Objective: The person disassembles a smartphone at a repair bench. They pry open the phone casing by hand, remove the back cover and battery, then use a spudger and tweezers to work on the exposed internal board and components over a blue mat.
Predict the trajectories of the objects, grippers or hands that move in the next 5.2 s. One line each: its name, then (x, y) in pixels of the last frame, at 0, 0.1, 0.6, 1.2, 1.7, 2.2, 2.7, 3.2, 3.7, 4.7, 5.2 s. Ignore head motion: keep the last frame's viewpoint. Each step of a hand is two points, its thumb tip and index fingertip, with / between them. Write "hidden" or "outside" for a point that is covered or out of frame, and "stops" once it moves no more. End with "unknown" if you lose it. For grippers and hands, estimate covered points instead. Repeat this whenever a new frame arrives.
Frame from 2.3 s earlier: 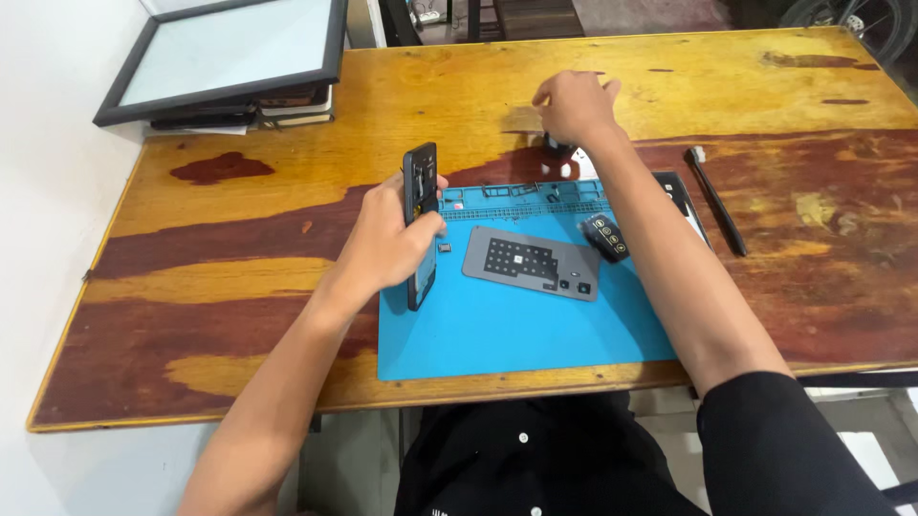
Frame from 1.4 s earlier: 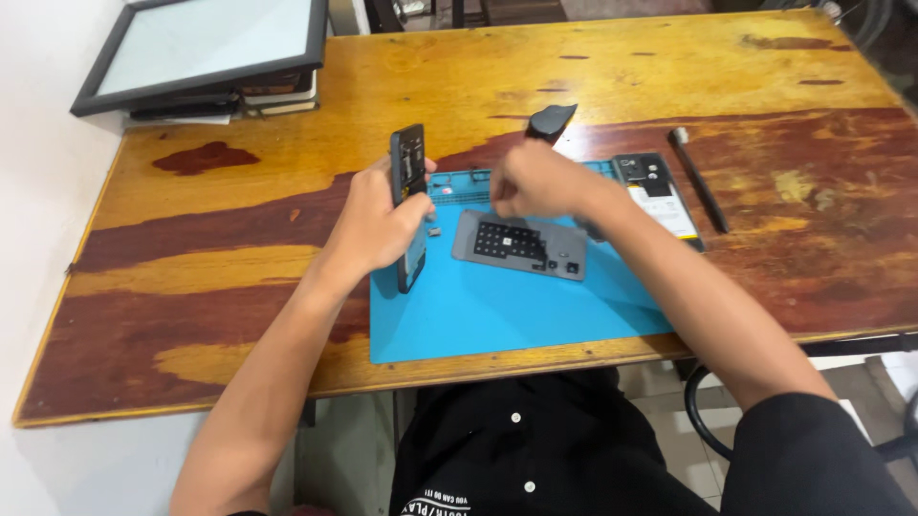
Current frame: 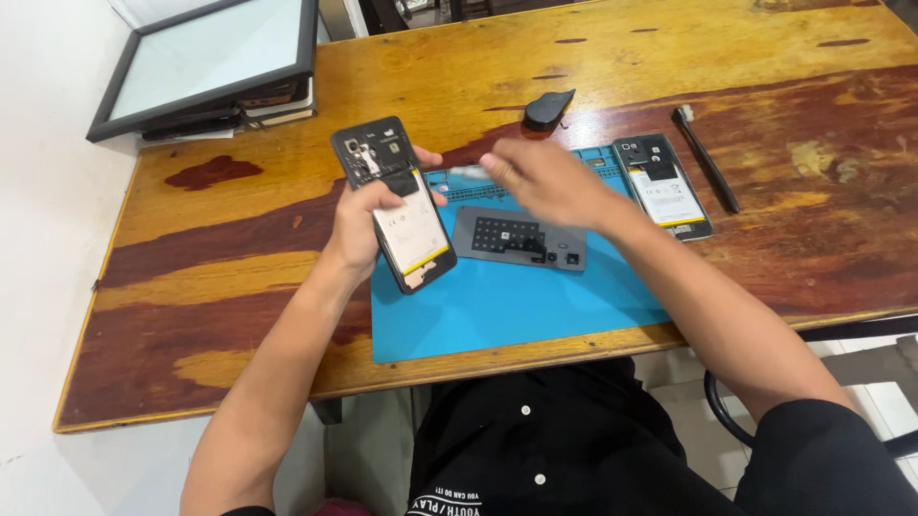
opened smartphone with exposed battery: (394, 205) (383, 196) (366, 188) (333, 182) (337, 193) (335, 192) (356, 197) (356, 197) (364, 195) (388, 190) (402, 196)
silver precision screwdriver: (473, 172) (484, 157) (493, 217) (424, 299) (431, 295) stops
black pry card with yellow icons: (594, 209) (594, 209) (594, 209) (594, 209) (594, 209) (594, 209) (594, 209) (594, 209) (598, 219) (579, 182) (540, 184)
left hand: (392, 198)/(429, 158) (380, 180)/(418, 145) (277, 132)/(395, 122) (240, 125)/(341, 124) (257, 129)/(341, 154) (269, 123)/(341, 149) (299, 123)/(363, 148) (302, 129)/(367, 150) (313, 116)/(380, 144) (402, 150)/(398, 138) (400, 160)/(426, 148)
right hand: (482, 165)/(502, 180) (494, 147)/(515, 166) (490, 206)/(530, 216) (439, 306)/(450, 285) (586, 192)/(604, 171) (555, 211)/(582, 178) (588, 187)/(592, 170) (580, 218)/(602, 176) (566, 229)/(584, 190) (596, 184)/(576, 176) (591, 193)/(599, 184)

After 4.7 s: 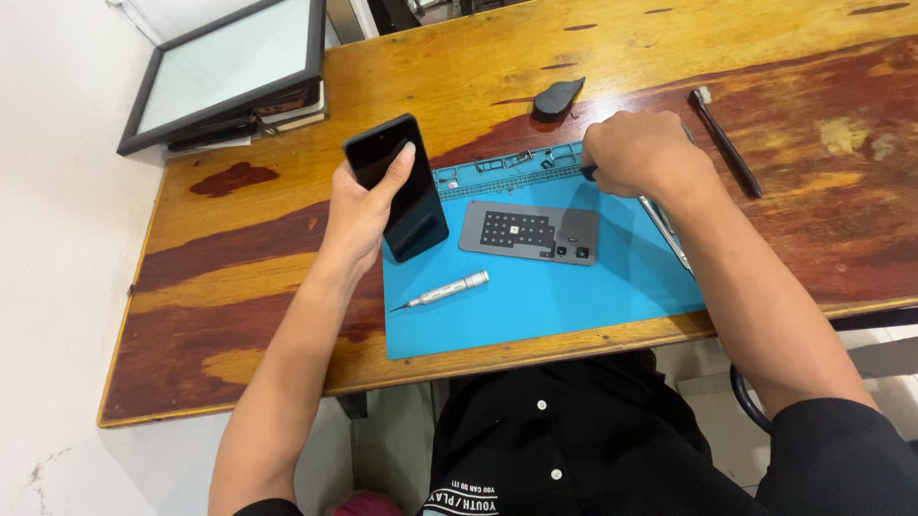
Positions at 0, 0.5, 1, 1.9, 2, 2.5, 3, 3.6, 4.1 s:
opened smartphone with exposed battery: (399, 189) (412, 194) (420, 200) (443, 211) (443, 212) (442, 213) stops
black pry card with yellow icons: (591, 172) (548, 176) (485, 183) (485, 195) stops
left hand: (411, 148)/(408, 137) (409, 159)/(435, 146) (371, 153)/(417, 163) (408, 189)/(434, 180) (410, 192)/(435, 180) (407, 191)/(431, 185) (406, 193)/(430, 184) (401, 193)/(429, 182) (398, 196)/(426, 184)
right hand: (611, 174)/(590, 166) (606, 183)/(614, 173) (472, 202)/(473, 190) (453, 209)/(453, 200) (452, 210)/(452, 200) (453, 211)/(450, 201) (452, 210)/(449, 200) (448, 213)/(445, 202) (443, 211)/(443, 205)

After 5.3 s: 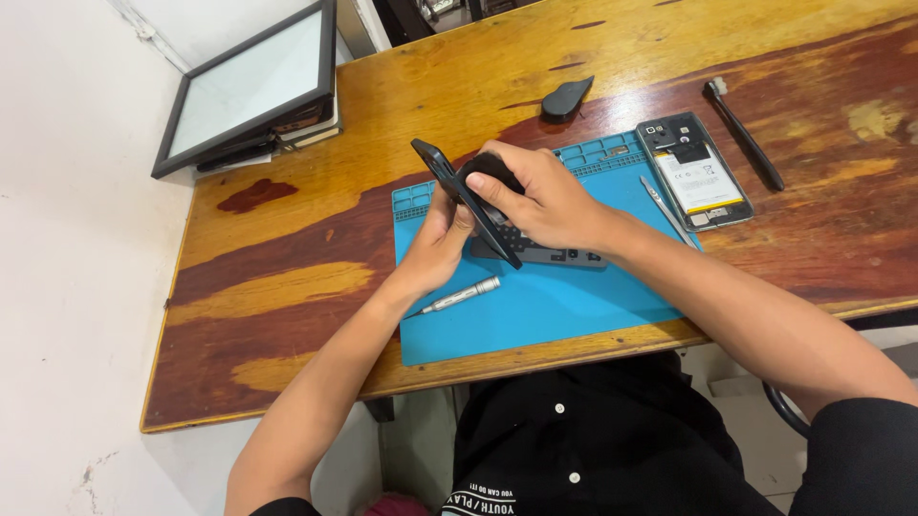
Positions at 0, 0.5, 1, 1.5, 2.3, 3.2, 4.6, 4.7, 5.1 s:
opened smartphone with exposed battery: (468, 204) (467, 206) (460, 194) (457, 193) (423, 192) (409, 186) (396, 188) (399, 188) (401, 198)
black pry card with yellow icons: (489, 173) (492, 178) (482, 180) (485, 182) (462, 226) (459, 247) (461, 217) (458, 225) (450, 257)
left hand: (470, 203)/(476, 163) (473, 208)/(478, 168) (455, 183)/(467, 165) (447, 186)/(467, 174) (403, 172)/(427, 208) (384, 168)/(420, 193) (364, 162)/(409, 211) (368, 166)/(414, 211) (375, 173)/(412, 207)
right hand: (470, 182)/(467, 190) (470, 185)/(474, 200) (462, 192)/(471, 194) (470, 190)/(465, 194) (446, 246)/(454, 261) (443, 269)/(444, 287) (444, 232)/(432, 236) (444, 237)/(439, 243) (439, 274)/(437, 259)

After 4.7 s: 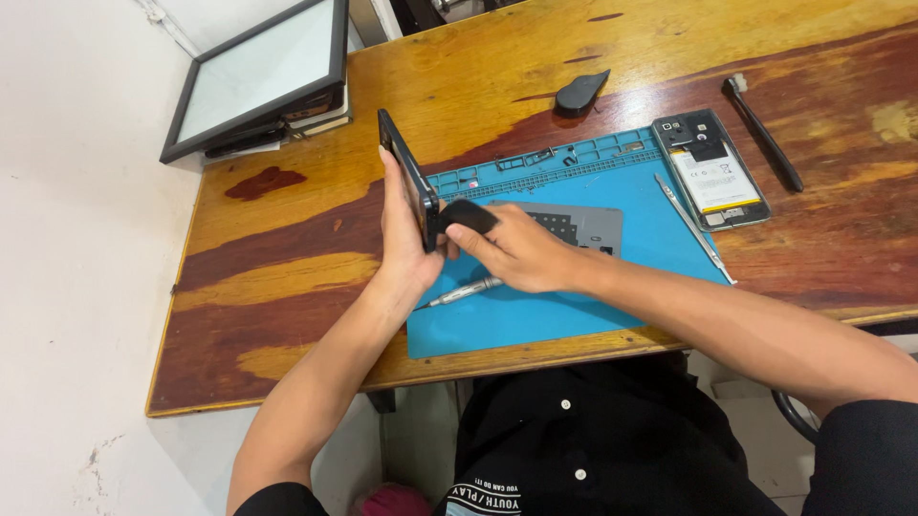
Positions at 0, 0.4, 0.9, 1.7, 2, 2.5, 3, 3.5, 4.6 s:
opened smartphone with exposed battery: (409, 179) (410, 189) (421, 185) (403, 182) (402, 175) (401, 170) (400, 168) (398, 166) (458, 213)
black pry card with yellow icons: (468, 218) (458, 251) (458, 262) (480, 238) (472, 194) (470, 187) (480, 189) (476, 176) (499, 163)
left hand: (377, 156)/(422, 203) (384, 164)/(420, 199) (404, 166)/(432, 190) (350, 150)/(402, 155) (370, 141)/(394, 150) (373, 141)/(391, 148) (379, 146)/(386, 146) (375, 148)/(387, 150) (487, 227)/(465, 203)
right hand: (453, 230)/(447, 236) (446, 267)/(444, 252) (464, 263)/(455, 245) (491, 261)/(503, 238) (475, 209)/(479, 190) (478, 200)/(481, 180) (478, 200)/(481, 181) (485, 190)/(488, 170) (509, 180)/(498, 142)

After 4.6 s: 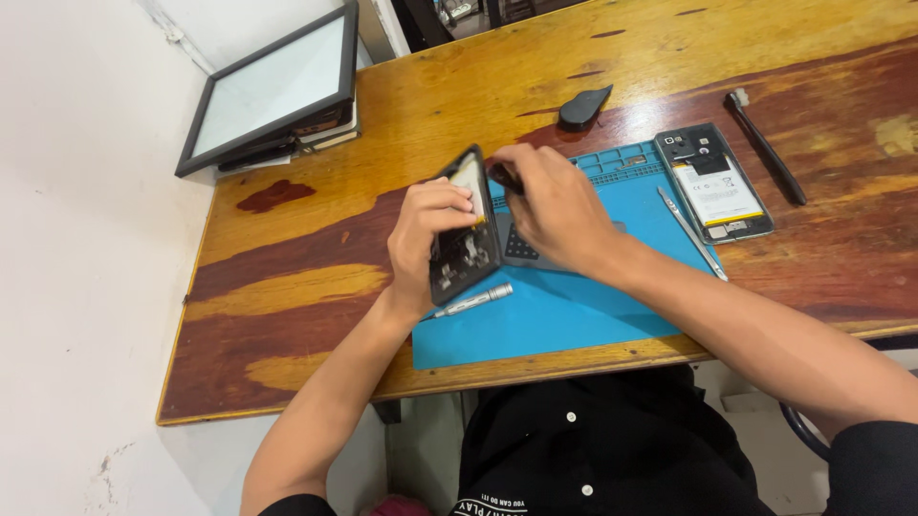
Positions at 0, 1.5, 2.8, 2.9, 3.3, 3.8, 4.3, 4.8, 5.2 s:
opened smartphone with exposed battery: (462, 226) (442, 218) (428, 206) (428, 209) (434, 214) (425, 202) (417, 188) (417, 206) (419, 208)
black pry card with yellow icons: (503, 176) (482, 214) (489, 232) (500, 232) (511, 261) (516, 286) (519, 199) (523, 250) hidden
left hand: (491, 240)/(469, 216) (457, 204)/(453, 187) (450, 204)/(440, 194) (449, 206)/(442, 197) (457, 214)/(451, 202) (453, 213)/(450, 190) (434, 184)/(417, 164) (379, 160)/(402, 168) (374, 173)/(406, 175)
right hand: (513, 194)/(502, 156) (497, 218)/(491, 189) (491, 251)/(474, 220) (479, 230)/(468, 236) (480, 236)/(472, 255) (487, 258)/(491, 277) (509, 190)/(521, 202) (485, 221)/(492, 211) (456, 257)/(458, 246)

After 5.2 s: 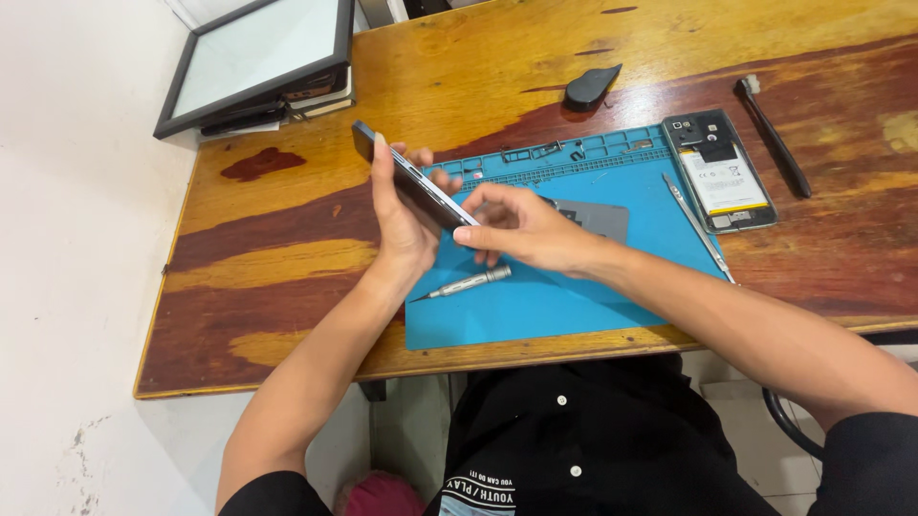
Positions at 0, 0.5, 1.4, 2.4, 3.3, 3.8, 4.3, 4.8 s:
opened smartphone with exposed battery: (416, 183) (434, 189) (355, 164) (351, 163) (368, 171) (379, 173) (385, 174) (442, 205)
black phone midframe: (420, 183) (438, 183) (526, 102) (516, 154) (494, 215) stops
black toothbrush: (773, 136) (773, 136) (773, 136) (773, 136) (673, 85) (715, 144) (579, 148) (563, 142)
left hand: (370, 145)/(402, 149) (348, 151)/(426, 143) (241, 134)/(333, 113) (314, 113)/(343, 100) (344, 121)/(375, 116) (353, 114)/(392, 107) (363, 117)/(404, 106) (365, 125)/(485, 132)
right hand: (453, 236)/(454, 226) (458, 245)/(478, 199) (565, 107)/(568, 66) (539, 166)/(512, 109) (629, 80)/(642, 58) (663, 74)/(672, 78) (591, 152)/(587, 135) (524, 154)/(538, 151)

